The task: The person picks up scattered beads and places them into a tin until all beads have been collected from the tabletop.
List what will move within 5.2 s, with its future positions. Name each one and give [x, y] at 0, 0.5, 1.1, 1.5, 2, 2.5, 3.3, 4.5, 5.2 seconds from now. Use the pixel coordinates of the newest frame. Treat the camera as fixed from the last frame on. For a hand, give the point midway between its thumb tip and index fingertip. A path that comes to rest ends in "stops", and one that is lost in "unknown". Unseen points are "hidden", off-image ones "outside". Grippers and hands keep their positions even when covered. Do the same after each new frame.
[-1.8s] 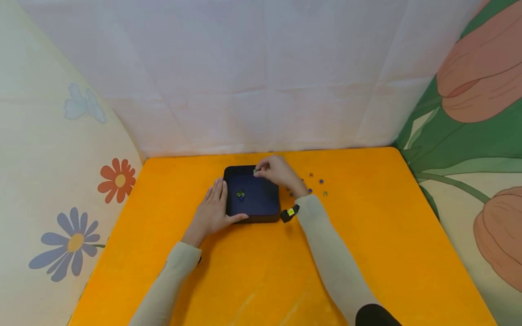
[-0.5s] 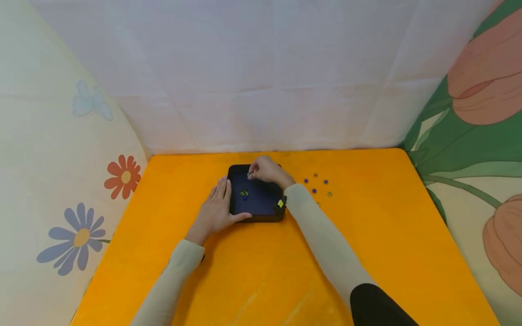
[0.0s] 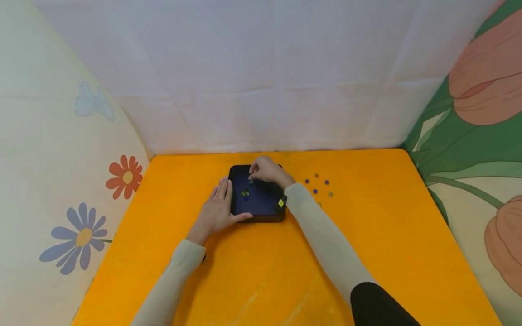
right hand: [240, 177] [243, 174] [253, 171] [264, 171] [289, 177] [309, 187] [321, 196] stops

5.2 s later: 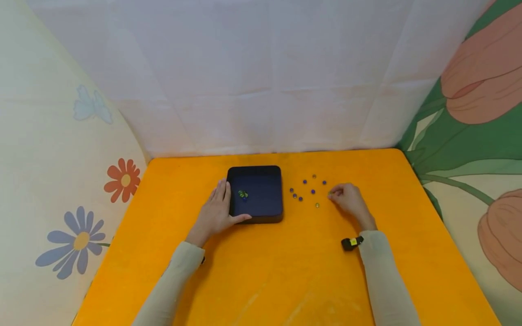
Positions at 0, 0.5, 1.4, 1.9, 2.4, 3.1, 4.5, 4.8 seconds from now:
green glass marble: [329, 195] [329, 194] [318, 190] [311, 185] [302, 181] [290, 177] [270, 170] [267, 168]
right hand: [320, 195] [320, 195] [309, 189] [301, 185] [292, 180] [280, 175] [260, 171] [257, 169]

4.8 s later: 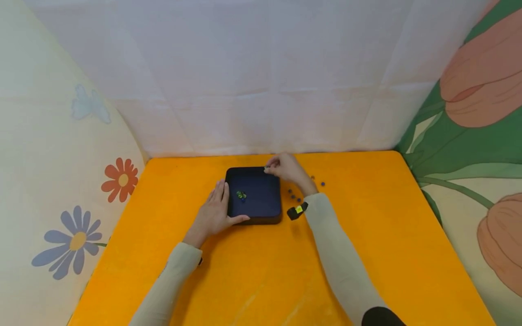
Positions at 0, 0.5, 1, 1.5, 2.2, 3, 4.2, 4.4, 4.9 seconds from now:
green glass marble: [266, 169] [259, 169] [257, 170] [249, 172] [240, 188] stops
right hand: [256, 170] [250, 168] [244, 172] [239, 173] [239, 173] [251, 170] [288, 191] [294, 196] [304, 204]

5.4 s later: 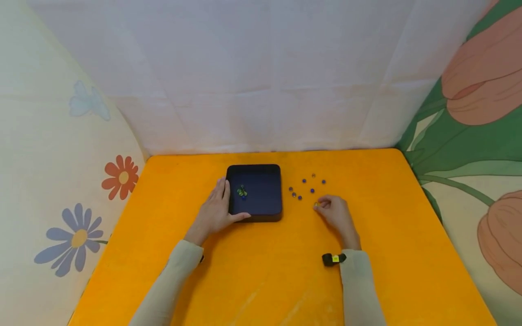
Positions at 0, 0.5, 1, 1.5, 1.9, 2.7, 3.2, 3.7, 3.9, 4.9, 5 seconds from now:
yellow-green glass marble: [316, 206] [316, 205] [316, 206] [317, 205] [316, 205] [316, 205] [314, 202] [308, 198] [304, 195] [289, 185] [287, 183]
right hand: [307, 205] [307, 205] [307, 205] [307, 205] [307, 206] [306, 205] [304, 201] [300, 197] [296, 196] [279, 185] [277, 184]

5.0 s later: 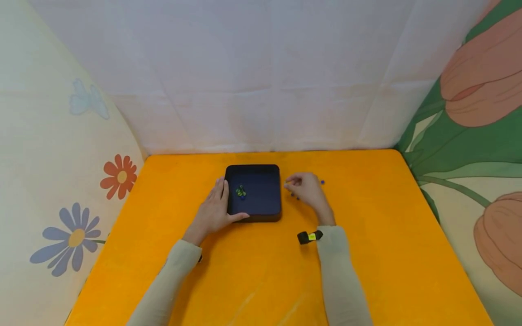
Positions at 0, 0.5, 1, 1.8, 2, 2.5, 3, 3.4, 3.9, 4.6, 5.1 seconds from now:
yellow-green glass marble: [285, 184] [274, 179] [266, 172] [261, 166] [258, 167] [252, 168] [249, 171] [249, 173] [250, 175] [247, 191] [247, 191]
right hand: [276, 184] [265, 179] [258, 171] [251, 166] [249, 167] [243, 169] [240, 172] [239, 173] [240, 173] [246, 168] [262, 172]

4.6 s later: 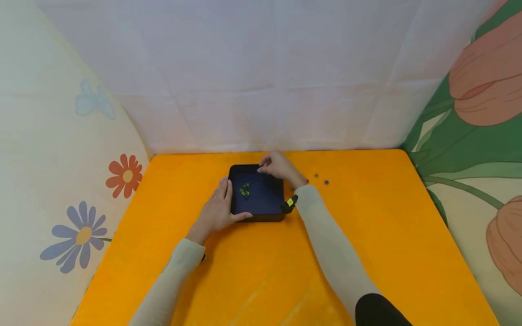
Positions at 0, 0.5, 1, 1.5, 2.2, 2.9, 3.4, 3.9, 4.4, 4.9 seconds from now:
right hand: [250, 168] [265, 171] [285, 181] [293, 191] [292, 198] [292, 200] [293, 200] [292, 201] [291, 199] [288, 192]

